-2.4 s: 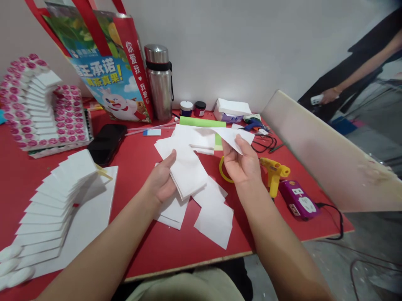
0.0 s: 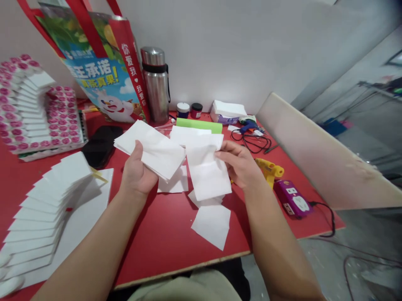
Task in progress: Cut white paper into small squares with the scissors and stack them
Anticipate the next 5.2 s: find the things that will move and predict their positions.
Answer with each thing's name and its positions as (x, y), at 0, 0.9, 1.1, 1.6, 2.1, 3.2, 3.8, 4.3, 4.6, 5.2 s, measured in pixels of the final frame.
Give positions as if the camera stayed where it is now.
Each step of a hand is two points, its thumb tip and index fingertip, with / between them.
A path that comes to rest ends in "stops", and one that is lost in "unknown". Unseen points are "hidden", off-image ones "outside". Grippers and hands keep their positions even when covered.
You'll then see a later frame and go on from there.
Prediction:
stack of cut white paper pieces: (152, 150) (182, 172) (144, 144) (149, 145) (150, 147) (178, 179) (177, 169) (166, 156) (168, 158) (170, 159)
small white paper piece: (208, 166) (185, 170) hidden hidden hidden hidden hidden hidden hidden hidden
small white paper piece: (174, 180) (174, 180) (174, 180) (174, 180) (167, 188) (186, 166) (182, 165) hidden hidden hidden
left hand: (139, 139)/(154, 131) (177, 151)/(192, 152) (125, 133)/(137, 116) (128, 134)/(144, 119) (130, 135)/(147, 122) (181, 157)/(194, 163) (170, 147)/(195, 156) (155, 142)/(171, 139) (159, 144)/(174, 140) (162, 145)/(179, 143)
right hand: (214, 153)/(215, 152) (199, 153)/(200, 152) (196, 163)/(191, 161) (177, 176)/(179, 156) (174, 172)/(177, 162) (190, 181)/(184, 178) (180, 192)/(173, 186) (211, 177)/(214, 176) (206, 196)/(211, 194) (201, 191)/(199, 181)

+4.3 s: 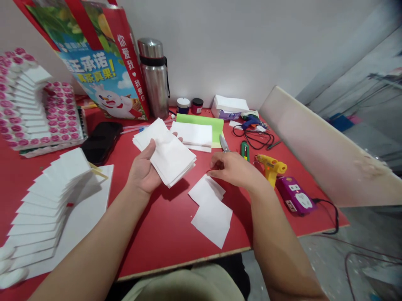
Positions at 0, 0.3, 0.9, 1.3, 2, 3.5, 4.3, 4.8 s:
stack of cut white paper pieces: (166, 152) (168, 154) (170, 156) (167, 155) (188, 178) (178, 166) (180, 169) (181, 169)
small white paper piece: (206, 190) (200, 192) (198, 197) (196, 199) (188, 146) hidden hidden hidden
small white paper piece: (212, 222) (212, 222) (212, 222) (212, 222) (212, 222) (216, 213) (204, 207) (201, 199)
left hand: (155, 138)/(171, 135) (159, 140)/(174, 136) (162, 141)/(179, 139) (160, 141)/(175, 138) (185, 157)/(196, 159) (176, 153)/(184, 150) (180, 157)/(186, 157) (180, 157)/(186, 159)
right hand: (212, 173)/(214, 173) (206, 193)/(212, 190) (202, 187)/(199, 178) (197, 200)/(195, 189) (205, 153)/(211, 153) (229, 206)/(222, 202) (218, 203)/(217, 188) (218, 210)/(210, 209)

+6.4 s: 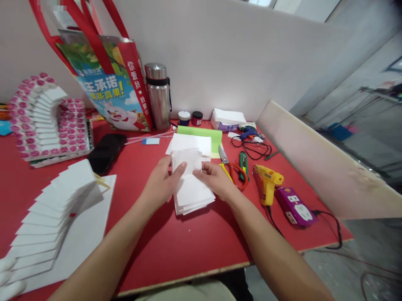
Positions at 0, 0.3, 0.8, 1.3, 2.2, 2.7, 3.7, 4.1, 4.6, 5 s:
stack of cut white paper pieces: (191, 181) (191, 186) (185, 181) (180, 178) (167, 180) (168, 193) stops
stack of folded white paper sheets: (192, 144) (192, 144) (192, 144) (192, 144) (189, 143) (195, 127) (173, 164) (173, 165) (173, 163) (186, 177)
right hand: (191, 173)/(191, 171) (194, 178)/(201, 178) (190, 175)/(193, 173) (185, 171)/(188, 169) (200, 150)/(194, 144) (210, 139)/(209, 134) (200, 149)/(200, 136) (201, 159)/(199, 147) (201, 153)/(200, 139) (192, 164)/(192, 159)

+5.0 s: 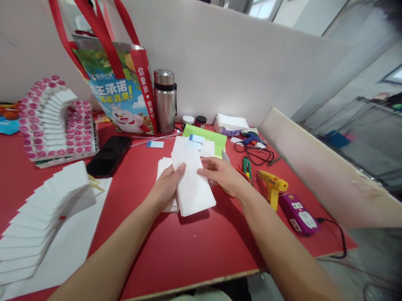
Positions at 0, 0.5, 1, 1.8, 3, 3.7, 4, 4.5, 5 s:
stack of cut white paper pieces: (166, 180) (163, 173) (151, 174) (147, 174) stops
stack of folded white paper sheets: (192, 182) (211, 170) (199, 178) (200, 164) hidden hidden hidden hidden (198, 164)
white paper sheet: hidden hidden hidden hidden (200, 150) (187, 173) (194, 178) (198, 175) (201, 188)
left hand: (187, 164)/(192, 166) (183, 185)/(191, 181) (176, 173)/(180, 162) (177, 172)/(179, 160) unknown
right hand: (198, 169)/(198, 164) (214, 162)/(215, 162) (203, 168)/(208, 151) (212, 166)/(215, 159) (216, 157)/(211, 156) (211, 164)/(207, 163) (206, 172)/(202, 169) (213, 173)/(211, 167) (220, 173)/(218, 174)

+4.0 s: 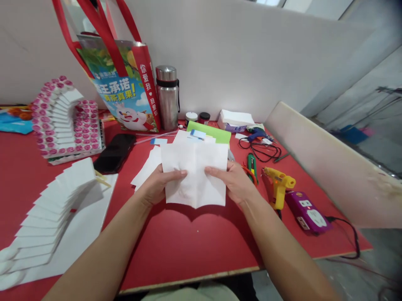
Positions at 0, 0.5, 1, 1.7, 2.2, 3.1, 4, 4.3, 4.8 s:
white paper sheet: (195, 174) (199, 172) (201, 184) (198, 181) (199, 169) (207, 177) (202, 176) (198, 189) (191, 170)
left hand: (188, 173)/(189, 167) (182, 171)/(184, 166) (177, 174)/(180, 176) (185, 175)/(182, 170) (186, 161)/(182, 161) (184, 177)/(190, 173) (191, 186)/(197, 168) (200, 185)/(201, 192) (195, 174)/(192, 183)
right hand: (207, 168)/(204, 165) (214, 169)/(213, 163) (220, 169)/(219, 169) (210, 175)/(213, 169) (211, 166)/(208, 161) (228, 171)/(226, 172) (217, 170)/(217, 159) (210, 176)/(210, 169) (235, 175)/(237, 171)

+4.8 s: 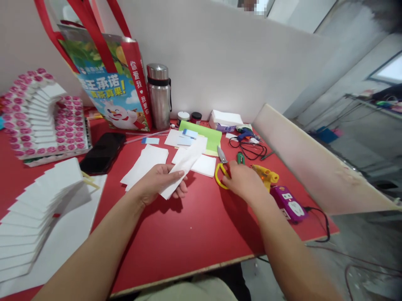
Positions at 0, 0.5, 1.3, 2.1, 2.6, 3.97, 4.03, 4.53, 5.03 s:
stack of folded white paper sheets: (199, 164) (199, 164) (199, 164) (199, 164) (199, 164) (208, 150) (206, 155) (198, 169) (199, 179)
white paper sheet: (184, 167) (182, 164) (196, 179) (195, 177) (181, 197) (183, 180) stops
scissors with yellow and red handles: (225, 169) (242, 183) (229, 208) (227, 205) (231, 215) (229, 192) stops
left hand: (188, 171)/(185, 180) (186, 168)/(186, 174) (200, 182)/(198, 191) (200, 180)/(197, 189) (196, 195)/(196, 202) (177, 171)/(179, 151) (178, 170)/(178, 148) (177, 166)/(181, 153) (180, 162)/(178, 147)
right hand: (226, 172)/(228, 168) (232, 186)/(231, 175) (224, 227)/(213, 202) (214, 218)/(216, 205) (217, 230)/(221, 216) (218, 162)/(220, 164) (212, 167)/(216, 168) (210, 174)/(210, 177) (219, 162)/(220, 162)

